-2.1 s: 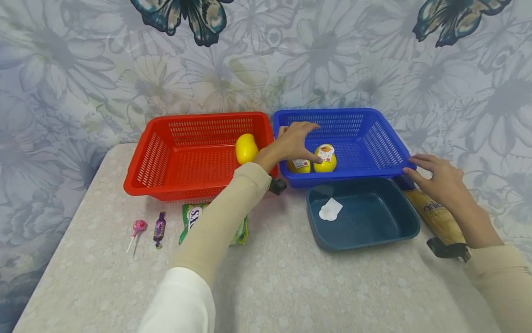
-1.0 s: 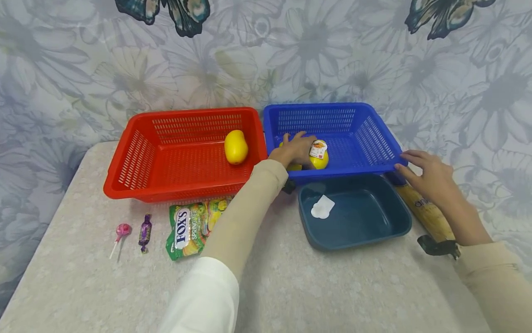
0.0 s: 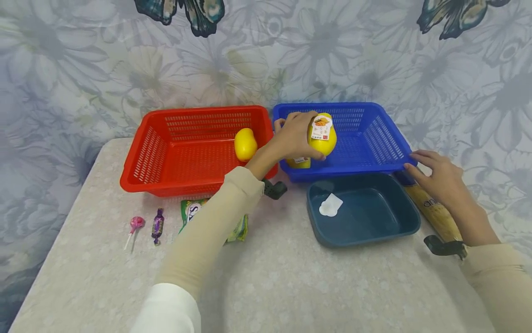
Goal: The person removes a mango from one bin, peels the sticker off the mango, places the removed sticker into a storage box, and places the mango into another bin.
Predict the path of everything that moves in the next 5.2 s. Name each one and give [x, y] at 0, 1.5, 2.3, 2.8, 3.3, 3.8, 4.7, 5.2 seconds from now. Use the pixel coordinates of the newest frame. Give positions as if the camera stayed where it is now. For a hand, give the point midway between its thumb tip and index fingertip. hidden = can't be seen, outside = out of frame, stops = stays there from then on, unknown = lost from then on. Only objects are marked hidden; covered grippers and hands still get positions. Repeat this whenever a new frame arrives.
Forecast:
yellow mango: [322, 135] [284, 193] [277, 218] stops
white printed fruit sticker: [321, 128] [281, 189] [274, 213] [274, 217] [274, 216] [275, 217] [274, 216] [275, 212]
left hand: [315, 134] [277, 194] [269, 218] stops
right hand: [401, 160] [402, 160] [402, 160] [398, 158] [367, 168] [319, 188] [275, 209] [276, 204]

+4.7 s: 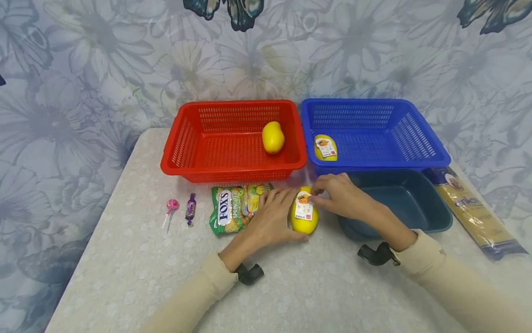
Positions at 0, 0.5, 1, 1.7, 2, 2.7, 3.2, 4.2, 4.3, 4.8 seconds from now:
white printed fruit sticker: [304, 205] [307, 200] [348, 185] [389, 208] [380, 202] [375, 214] [375, 214] [375, 214] [375, 214] hidden
right hand: [304, 200] [306, 194] [350, 184] [382, 202] [382, 199] [369, 185] [342, 176] [299, 165] [297, 164] [294, 163]

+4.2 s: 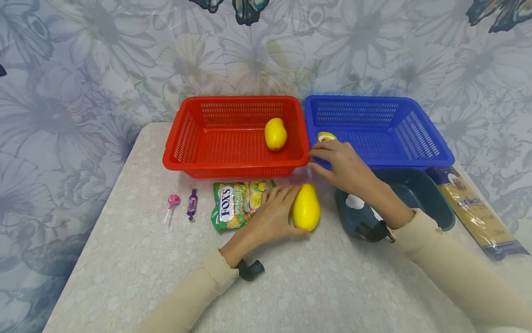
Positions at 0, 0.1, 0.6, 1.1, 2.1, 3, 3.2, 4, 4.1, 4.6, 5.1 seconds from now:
yellow mango: [306, 208] [306, 208] [300, 209] [283, 200] [249, 133] [253, 118] [254, 123] [255, 135] stops
left hand: [300, 209] [300, 210] [294, 211] [276, 203] [243, 136] [245, 119] [246, 123] [246, 133] [247, 134] [253, 128] [261, 119]

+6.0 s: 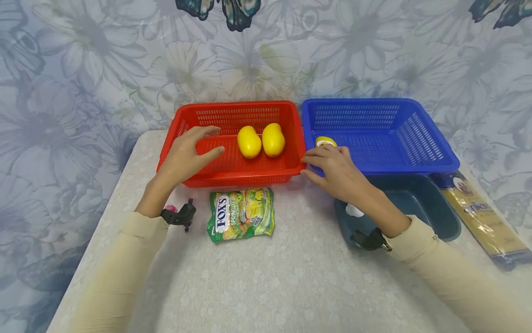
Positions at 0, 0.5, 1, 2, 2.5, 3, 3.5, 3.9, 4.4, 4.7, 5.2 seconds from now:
left hand: [215, 140] [178, 151] [163, 168] [163, 175] [163, 173] [163, 172] [163, 173] [162, 173] [184, 154] [231, 141] [292, 132]
right hand: [295, 169] [293, 169] [293, 169] [335, 160] [376, 155] [410, 154] [436, 157] [445, 161] stops

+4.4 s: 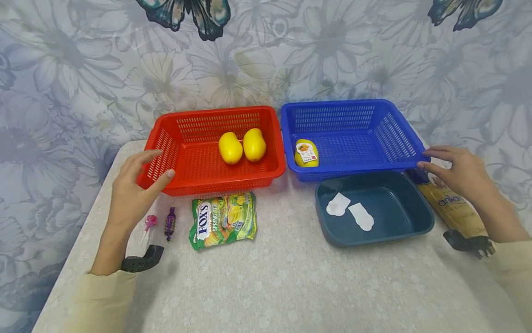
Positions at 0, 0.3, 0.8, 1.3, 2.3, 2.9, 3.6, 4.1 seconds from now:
yellow mango: [306, 154] [306, 154] [306, 154] [306, 154] [308, 154] [312, 149] [305, 135] [298, 146]
white printed fruit sticker: [306, 153] [306, 153] [306, 153] [306, 153] [309, 154] [312, 147] [304, 132] [295, 144]
left hand: [161, 162] [207, 147] [269, 136] [299, 142] [299, 152] [306, 146] [301, 133] [293, 145]

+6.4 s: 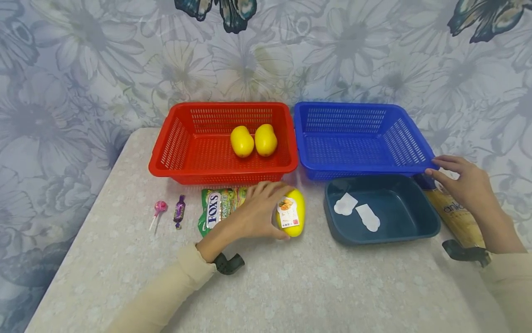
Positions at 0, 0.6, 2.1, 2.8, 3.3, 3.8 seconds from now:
right hand: [425, 165] [422, 164] [329, 188] [295, 206] [290, 219] [290, 215]

